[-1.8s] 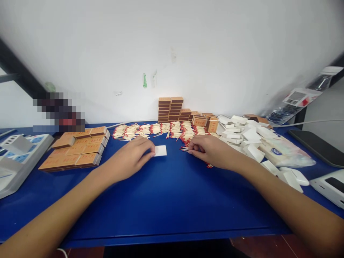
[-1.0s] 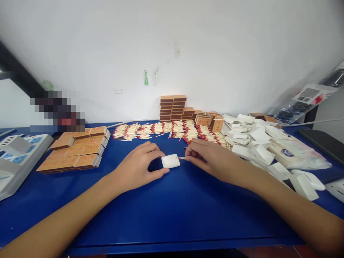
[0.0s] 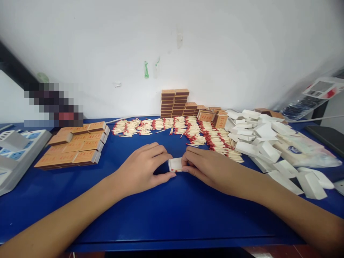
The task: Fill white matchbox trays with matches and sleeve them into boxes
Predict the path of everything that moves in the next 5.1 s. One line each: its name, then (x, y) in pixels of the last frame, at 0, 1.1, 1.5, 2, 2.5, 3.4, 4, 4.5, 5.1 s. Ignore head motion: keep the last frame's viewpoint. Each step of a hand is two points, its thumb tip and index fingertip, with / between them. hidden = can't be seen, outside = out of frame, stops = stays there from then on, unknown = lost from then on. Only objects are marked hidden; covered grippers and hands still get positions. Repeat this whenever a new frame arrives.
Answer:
small bunch of red-tipped matches: hidden (192, 146) (192, 146) (191, 149) (191, 152) (191, 152) (178, 160) (177, 168) (176, 169)
right hand: (183, 166)/(188, 171) (197, 149)/(198, 152) (195, 148)/(198, 150) (193, 149)/(196, 151) (193, 150)/(196, 153) (192, 152)/(196, 153) (185, 158)/(187, 161) (183, 163)/(186, 165) (199, 145)/(202, 149)

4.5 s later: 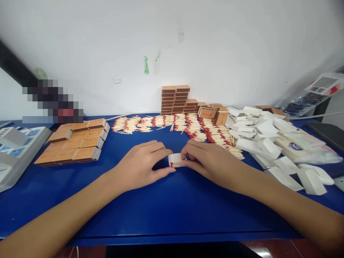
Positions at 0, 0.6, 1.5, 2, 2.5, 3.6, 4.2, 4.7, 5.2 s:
small bunch of red-tipped matches: hidden (196, 142) (197, 147) (196, 149) (179, 160) hidden hidden hidden hidden
small bunch of red-tipped matches: hidden hidden hidden hidden hidden (196, 145) (192, 146) (178, 162) hidden
right hand: (183, 158)/(186, 161) (200, 141)/(202, 145) (201, 147)/(205, 150) (200, 148)/(205, 152) (187, 159)/(188, 162) (200, 144)/(203, 148) (196, 145)/(200, 149) (185, 158)/(185, 161) (202, 139)/(203, 144)

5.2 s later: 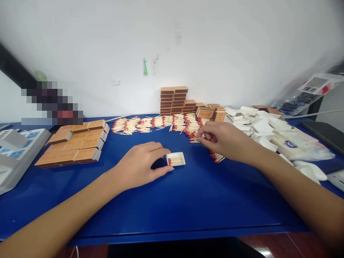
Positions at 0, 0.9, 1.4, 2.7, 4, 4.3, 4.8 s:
small bunch of red-tipped matches: hidden hidden hidden (198, 139) (178, 159) stops
right hand: (200, 138)/(201, 142) (196, 141)/(200, 145) (197, 141)/(200, 145) (203, 140)/(204, 144) (182, 155)/(183, 158) stops

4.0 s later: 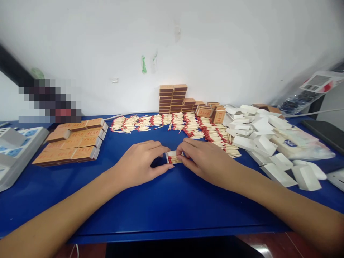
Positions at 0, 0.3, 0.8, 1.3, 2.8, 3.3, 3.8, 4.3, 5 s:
small bunch of red-tipped matches: hidden hidden hidden hidden (192, 142) (193, 143) (175, 158) hidden hidden
right hand: (180, 155)/(181, 158) (183, 154)/(183, 157) (182, 156)/(183, 159) (198, 138)/(200, 141) (194, 142)/(200, 146) (195, 141)/(200, 146) (182, 154)/(182, 157) (192, 145)/(193, 147) (199, 140)/(201, 141)

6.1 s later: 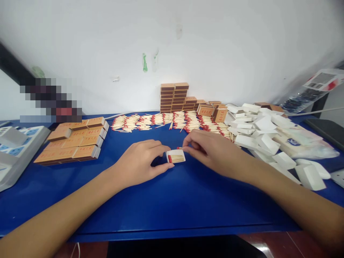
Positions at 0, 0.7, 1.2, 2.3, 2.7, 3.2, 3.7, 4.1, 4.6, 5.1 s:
small bunch of red-tipped matches: hidden hidden (197, 138) (175, 154) hidden hidden hidden hidden hidden hidden
small bunch of red-tipped matches: hidden hidden hidden hidden hidden (194, 138) (187, 144) (177, 156) (176, 156) hidden
right hand: (186, 147)/(188, 150) (202, 134)/(203, 138) (204, 138)/(206, 142) (183, 152)/(183, 155) (191, 143)/(190, 145) (200, 137)/(203, 141) (192, 143)/(194, 145) (181, 153)/(181, 156) (181, 154)/(182, 156) (200, 139)/(203, 142)

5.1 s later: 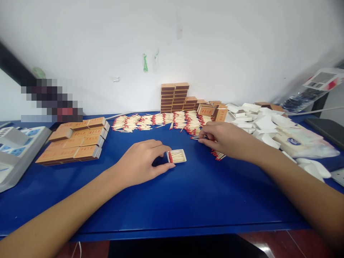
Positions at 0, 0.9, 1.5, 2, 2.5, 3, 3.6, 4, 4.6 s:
small bunch of red-tipped matches: (196, 138) (194, 141) (190, 143) (178, 154) hidden hidden hidden hidden hidden
small bunch of red-tipped matches: hidden hidden hidden hidden hidden (198, 137) (196, 140) (197, 142) (182, 151)
right hand: (201, 139)/(204, 142) (194, 141)/(199, 142) (192, 143)/(195, 146) (181, 151)/(184, 152) (203, 134)/(206, 138) (202, 136)/(205, 140) (199, 139)/(205, 143) (198, 140)/(204, 143) (188, 147)/(191, 150)

